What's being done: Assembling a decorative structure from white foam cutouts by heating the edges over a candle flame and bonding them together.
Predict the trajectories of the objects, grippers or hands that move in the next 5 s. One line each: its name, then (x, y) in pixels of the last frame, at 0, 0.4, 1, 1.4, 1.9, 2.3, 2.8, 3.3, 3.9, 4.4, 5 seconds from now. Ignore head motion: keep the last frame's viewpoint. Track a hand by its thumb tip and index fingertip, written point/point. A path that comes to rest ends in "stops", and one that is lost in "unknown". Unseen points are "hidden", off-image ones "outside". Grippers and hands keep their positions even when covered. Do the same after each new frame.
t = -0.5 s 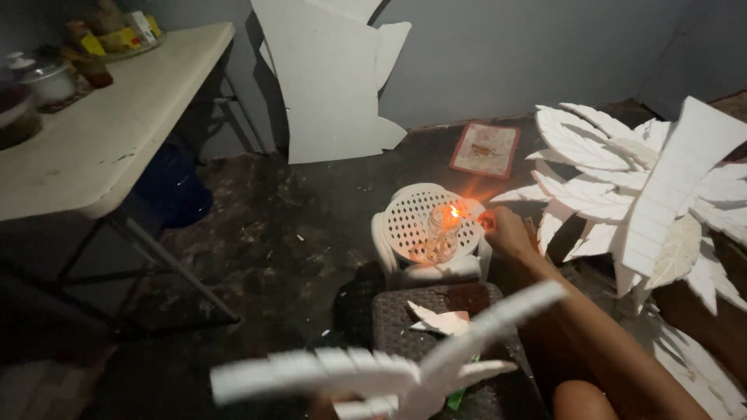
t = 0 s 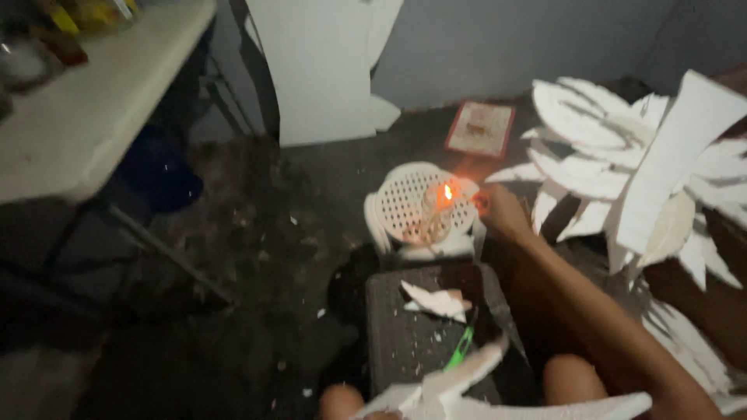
white foam leaf cluster: hidden hidden (411, 411) outside stops
translucent glue stick: (468, 199) (468, 202) (463, 307) (468, 395) (462, 409) (461, 412) (464, 407) (473, 403) (463, 415) (467, 407) outside
right hand: (482, 208)/(482, 215) (487, 208)/(473, 204) (479, 316)/(471, 320) (489, 398)/(480, 399) (487, 411)/(471, 408) (483, 412)/(470, 412) (489, 411)/(477, 409) (492, 404)/(484, 405) (478, 416)/(470, 416) (487, 404)/(480, 408) (443, 415)/(432, 417)

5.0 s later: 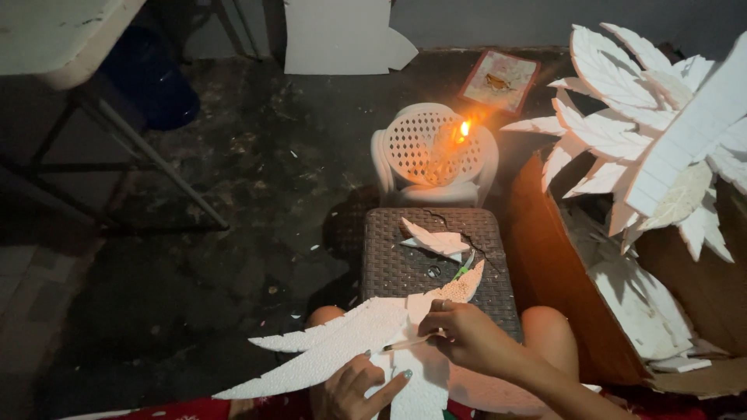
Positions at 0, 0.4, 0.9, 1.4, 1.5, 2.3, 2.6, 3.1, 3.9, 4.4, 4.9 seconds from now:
translucent glue stick: (414, 342) (412, 338) (414, 342) (410, 341) (409, 340) (409, 334) (411, 309) (458, 337) (464, 333) (426, 363) (463, 409)
left hand: (390, 370)/(406, 373) (393, 370)/(406, 372) (391, 372)/(406, 371) (388, 366)/(409, 369) (386, 365)/(409, 369) (393, 368)/(408, 371) (387, 375)/(407, 373) (392, 369)/(408, 371) (393, 370)/(407, 370) (390, 367)/(406, 368) (386, 367)/(397, 359)
right hand: (432, 337)/(422, 338) (429, 336)/(420, 333) (432, 342)/(434, 351) (428, 338)/(417, 343) (426, 336)/(418, 343) (424, 333)/(417, 329) (434, 321)/(426, 314) (478, 341)/(475, 342) (485, 339)/(491, 349) (460, 362)/(462, 355) (425, 406)/(436, 413)

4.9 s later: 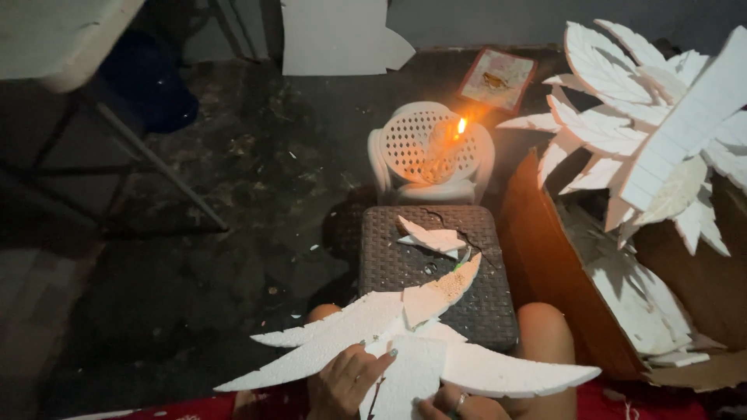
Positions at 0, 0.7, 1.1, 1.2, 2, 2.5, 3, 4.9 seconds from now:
white foam leaf cluster: (405, 337) (406, 340) (403, 338) (402, 339) (404, 339) (403, 339) (403, 340) (479, 327)
left hand: (380, 364)/(391, 355) (387, 373)/(384, 368) (382, 368)/(385, 372) (383, 369)/(384, 369) (385, 370)/(388, 366) (382, 375)/(396, 363) (381, 370)/(394, 362) (445, 338)/(437, 316)
right hand: (421, 403)/(432, 410) (445, 411)/(440, 379) (437, 400)/(432, 375) (439, 405)/(433, 375) (450, 408)/(432, 380) (444, 404)/(432, 383) (527, 390)/(502, 376) unknown

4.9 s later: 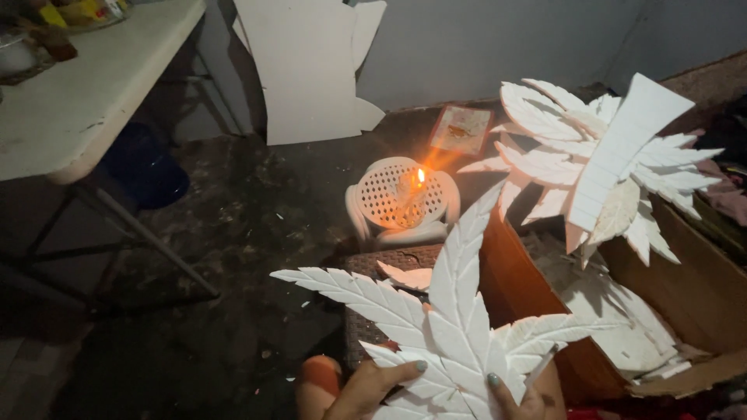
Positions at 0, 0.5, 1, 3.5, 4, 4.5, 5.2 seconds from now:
white foam leaf cluster: (453, 350) (471, 355) (483, 359) hidden (467, 368) (392, 323) (412, 330)
translucent glue stick: hidden hidden (556, 368) hidden (531, 374) (603, 386) (489, 302)
left hand: (422, 364)/(416, 345) (372, 334)/(368, 304) (358, 333)/(359, 329) (347, 418)/(401, 373) outside/(460, 411) (373, 355)/(386, 343) outside/(409, 367)

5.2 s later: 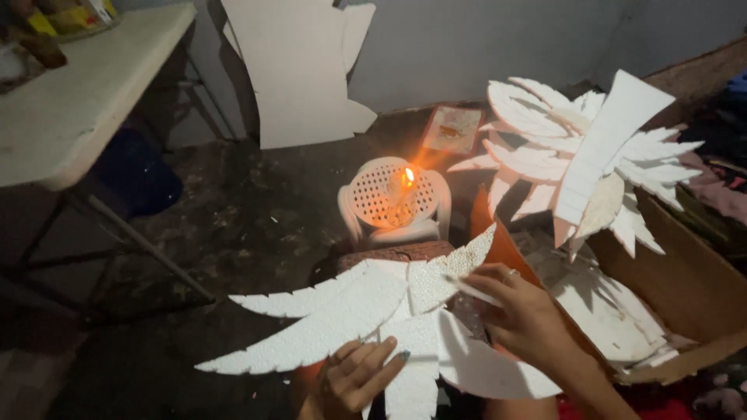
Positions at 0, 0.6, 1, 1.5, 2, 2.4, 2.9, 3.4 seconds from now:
white foam leaf cluster: (403, 321) (407, 314) (399, 311) (400, 323) (408, 335) (409, 337) (397, 334) (403, 334)
translucent glue stick: (476, 293) (483, 345) (486, 373) (431, 273) (426, 289) (420, 286) (404, 352) (411, 344)
left hand: (390, 414)/(401, 357) (392, 358)/(405, 345) (388, 363)/(404, 345) (398, 376)/(410, 363) (396, 404)/(410, 376) (401, 410)/(413, 377) (398, 380)/(406, 374) (405, 373)/(412, 374)

